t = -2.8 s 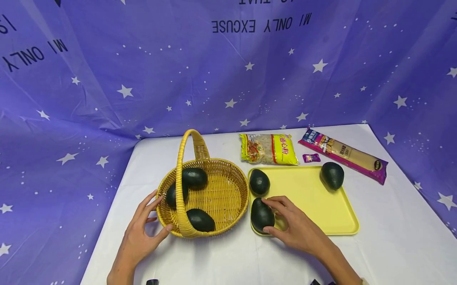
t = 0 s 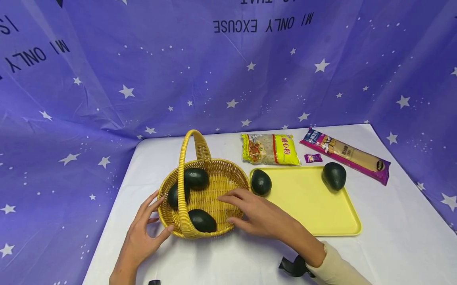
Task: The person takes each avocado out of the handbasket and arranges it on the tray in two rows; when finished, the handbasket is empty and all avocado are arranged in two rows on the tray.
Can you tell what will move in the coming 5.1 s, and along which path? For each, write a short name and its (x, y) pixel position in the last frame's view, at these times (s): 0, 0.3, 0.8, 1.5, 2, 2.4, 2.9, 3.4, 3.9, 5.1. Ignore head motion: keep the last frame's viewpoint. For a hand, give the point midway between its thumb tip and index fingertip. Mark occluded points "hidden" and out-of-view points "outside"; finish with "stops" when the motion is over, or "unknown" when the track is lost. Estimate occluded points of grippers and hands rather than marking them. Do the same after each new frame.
dark green avocado: (202, 221) (202, 221) (202, 221) (202, 221) (202, 221) (202, 222) (201, 221) (201, 221) (204, 216) (223, 199)
right hand: (221, 211) (213, 214) (207, 217) (200, 218) (191, 221) (191, 223) (190, 223) (191, 223) (194, 218) (214, 200)

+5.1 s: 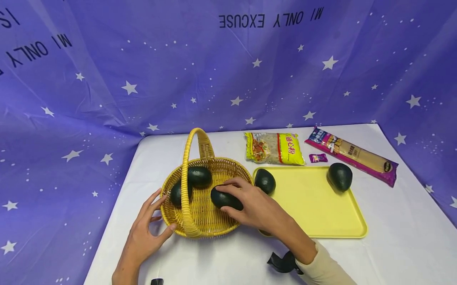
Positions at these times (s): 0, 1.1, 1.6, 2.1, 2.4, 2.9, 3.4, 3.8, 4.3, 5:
dark green avocado: (226, 199) (249, 199) (260, 198) (275, 197) (289, 197) (299, 203) (308, 206) (319, 208) (332, 210) (348, 214)
right hand: (217, 200) (239, 201) (251, 199) (267, 198) (282, 198) (293, 202) (302, 206) (313, 207) (327, 210) (342, 213)

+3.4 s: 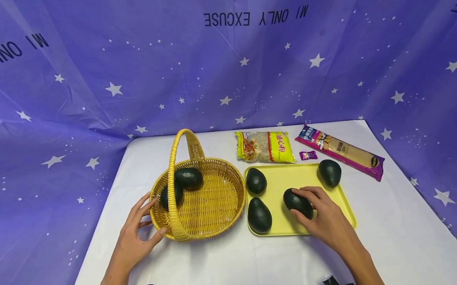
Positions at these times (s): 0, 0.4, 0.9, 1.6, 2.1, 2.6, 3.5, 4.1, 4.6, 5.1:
dark green avocado: (298, 204) (309, 206) (320, 207) (335, 210) (345, 213) (347, 213) (347, 214) (346, 215) (339, 214) (339, 214)
right hand: (293, 204) (303, 205) (317, 207) (332, 210) (341, 212) (343, 211) (345, 210) (348, 206) (338, 199) (316, 195)

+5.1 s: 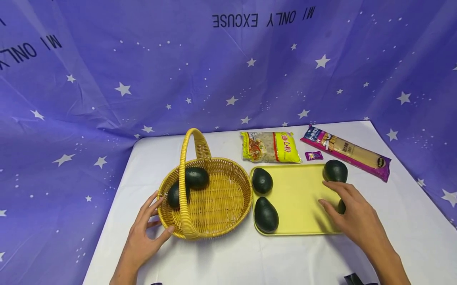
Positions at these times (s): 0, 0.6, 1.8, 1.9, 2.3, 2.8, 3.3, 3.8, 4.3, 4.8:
right hand: (323, 195) (297, 192) (250, 192) (247, 192) (240, 191) (228, 188) (218, 188) (206, 187) (200, 184) (196, 181)

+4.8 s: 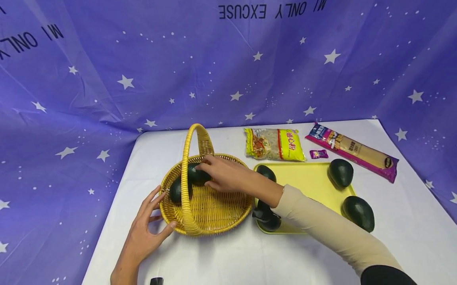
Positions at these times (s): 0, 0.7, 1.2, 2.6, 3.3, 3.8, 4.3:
dark green avocado: (198, 173) (195, 174) (195, 175) (202, 175) (209, 169) (215, 167) (225, 163)
right hand: (198, 177) (191, 174) (191, 177) (196, 177) (203, 173) (208, 168) (219, 164)

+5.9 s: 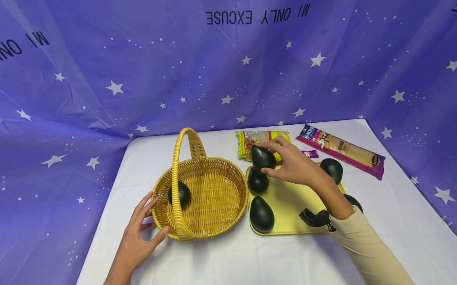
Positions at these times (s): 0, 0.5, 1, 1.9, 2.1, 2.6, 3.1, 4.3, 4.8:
dark green avocado: (264, 159) (277, 162) (286, 166) (294, 172) (294, 172) (294, 172) (295, 172) (296, 171) (291, 172)
right hand: (258, 159) (272, 162) (282, 166) (289, 171) (290, 172) (290, 171) (291, 171) (288, 168) (273, 167)

